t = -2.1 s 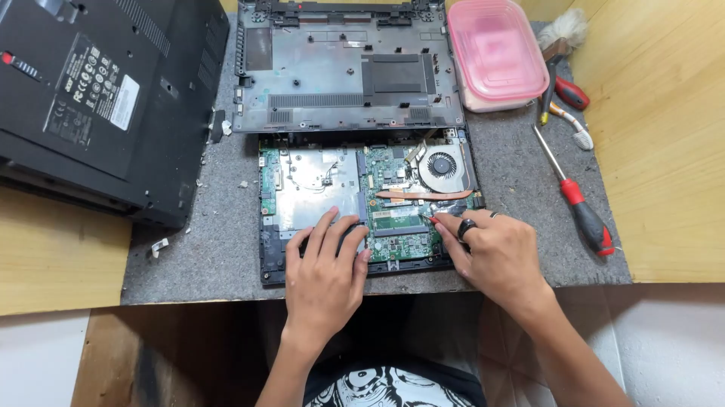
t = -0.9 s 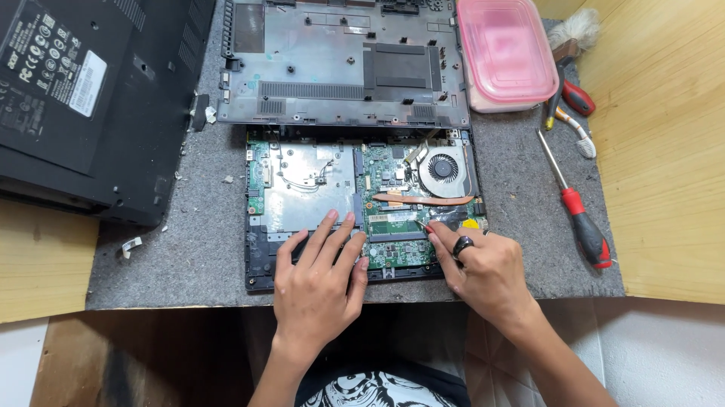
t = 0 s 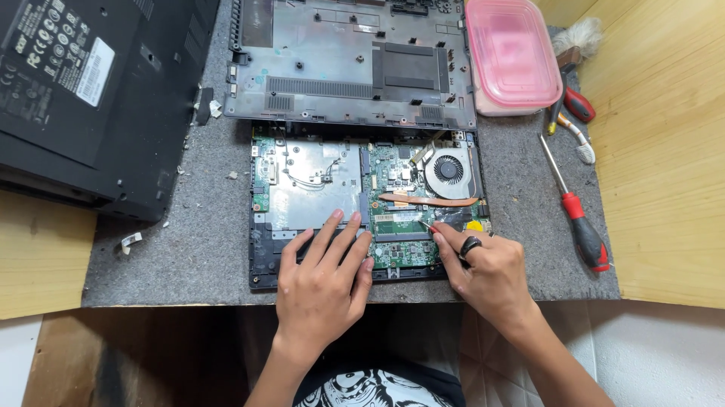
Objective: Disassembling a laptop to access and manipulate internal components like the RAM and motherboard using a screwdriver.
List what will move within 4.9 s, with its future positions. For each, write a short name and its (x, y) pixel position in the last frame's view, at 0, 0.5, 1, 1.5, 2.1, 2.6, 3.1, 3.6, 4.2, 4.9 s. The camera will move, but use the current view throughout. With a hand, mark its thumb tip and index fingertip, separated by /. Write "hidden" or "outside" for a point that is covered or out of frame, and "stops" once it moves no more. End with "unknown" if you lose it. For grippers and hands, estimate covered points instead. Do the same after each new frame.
small red precision screwdriver: (433, 230) (442, 236) (440, 229) (437, 225) (441, 225) (446, 223) (438, 225) stops
right hand: (440, 237)/(437, 224) (447, 244)/(446, 230) (448, 238)/(446, 228) (443, 234)/(439, 223) (445, 227)/(441, 222) (450, 227)/(449, 222) (440, 230)/(440, 224) stops

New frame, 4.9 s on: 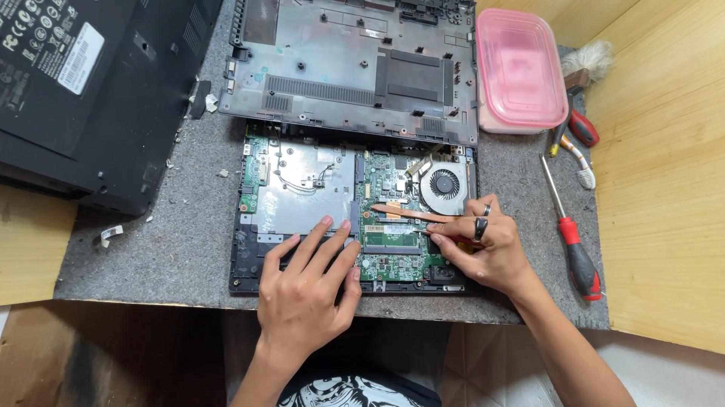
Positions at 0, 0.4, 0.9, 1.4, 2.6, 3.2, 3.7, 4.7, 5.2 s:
small red precision screwdriver: (432, 234) (436, 230) (425, 234) (426, 233) (458, 194) (473, 178) (473, 180) stops
left hand: (353, 266)/(358, 245) (351, 268)/(357, 247) (347, 268)/(354, 247) (344, 268)/(349, 249) (402, 227)/(394, 225) (404, 226)/(392, 228) (395, 223)/(391, 221) (405, 228)/(393, 223) (388, 223)/(384, 218)
right hand: (433, 240)/(433, 232) (439, 233)/(437, 225) (427, 240)/(427, 232) (427, 236)/(423, 232) (465, 195)/(451, 179) (483, 191)/(469, 166) (485, 190)/(471, 166) (481, 194)/(465, 171) (484, 194)/(468, 172)

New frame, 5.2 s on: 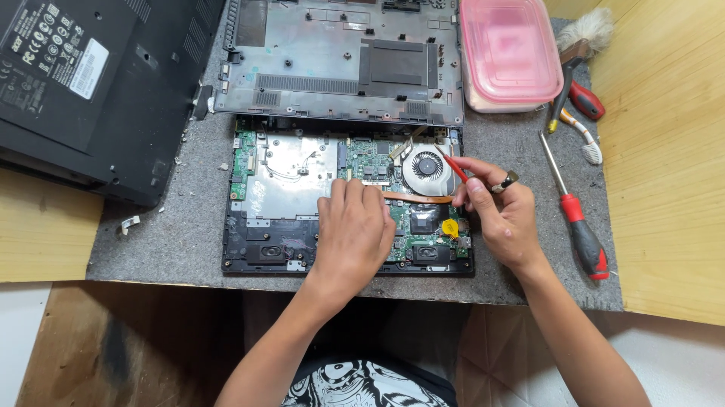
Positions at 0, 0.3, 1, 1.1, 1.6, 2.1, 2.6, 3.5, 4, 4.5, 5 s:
small red precision screwdriver: (458, 170) (459, 171) (426, 220) (419, 223) (407, 221) (401, 220) (403, 217) (402, 217) (398, 218) (402, 220) (406, 209)
left hand: (380, 214)/(376, 209) (375, 212)/(377, 215) (339, 190)/(342, 197) (343, 192)/(342, 199) (351, 205)/(346, 201) (357, 210)/(359, 202) (356, 210)/(356, 203) (355, 213)/(356, 209) (354, 212)/(358, 211) (356, 216)/(358, 214) (357, 218)/(362, 210)
right hand: (471, 179)/(454, 159) (471, 181)/(454, 160) (441, 221)/(419, 214) (438, 221)/(411, 216) (420, 224)/(407, 217) (413, 223)/(401, 217) (414, 219)/(401, 214) (412, 220)/(399, 216) (408, 222)/(397, 215) (412, 224)/(401, 219) (415, 213)/(403, 205)

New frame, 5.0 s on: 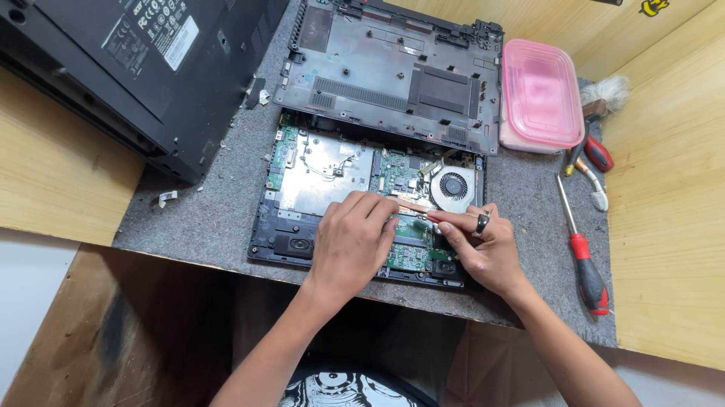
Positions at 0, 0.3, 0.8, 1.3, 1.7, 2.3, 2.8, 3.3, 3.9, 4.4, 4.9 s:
small red precision screwdriver: (435, 219) (437, 216) (448, 216) (445, 230) (446, 230) (444, 231) (448, 230) (445, 230) (443, 225) (446, 218) (447, 217)
small white sticker scrap: hidden hidden hidden hidden (429, 223) (428, 222) (428, 222) hidden hidden hidden (388, 184)
left hand: (391, 220)/(397, 214) (388, 216)/(405, 217) (398, 213)/(406, 219) (394, 213)/(402, 217) (403, 215)/(414, 224) (401, 215)/(402, 212) (409, 220)/(410, 222) (411, 216)/(411, 213) (397, 219)/(401, 210) (387, 211)/(399, 218) (386, 177)/(382, 183)

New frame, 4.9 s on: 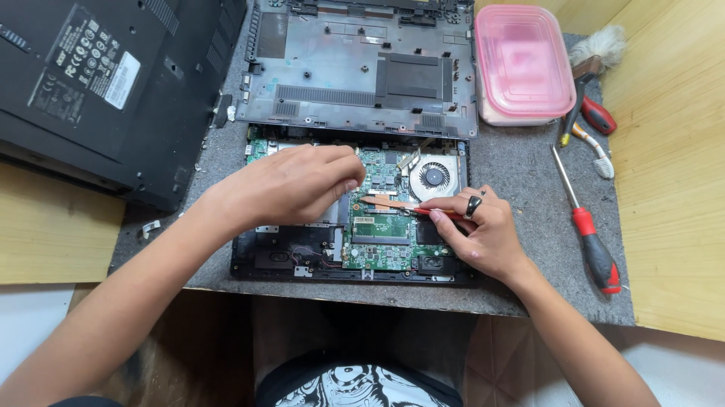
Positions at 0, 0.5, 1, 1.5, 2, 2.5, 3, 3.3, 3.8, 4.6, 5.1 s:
small red precision screwdriver: (428, 211) (427, 210) (433, 216) (430, 215) (426, 222) (391, 222) stops
small white sticker scrap: (358, 187) hidden hidden hidden hidden hidden (173, 237) stops
left hand: (352, 181)/(352, 186) (304, 188)/(310, 182) (330, 213)/(330, 204) (230, 197)/(231, 190) (153, 236)/(181, 218) (179, 211)/(191, 178) (273, 176)/(251, 131) (279, 176)/(259, 133) (282, 178)/(268, 147) stops
right hand: (434, 212)/(423, 207) (436, 211)/(425, 206) (436, 217)/(426, 210) (434, 216)/(423, 210) (430, 223)/(420, 218) (400, 224)/(392, 218) (401, 228)/(392, 223) (402, 228)/(392, 221) (402, 223)/(394, 219) stops

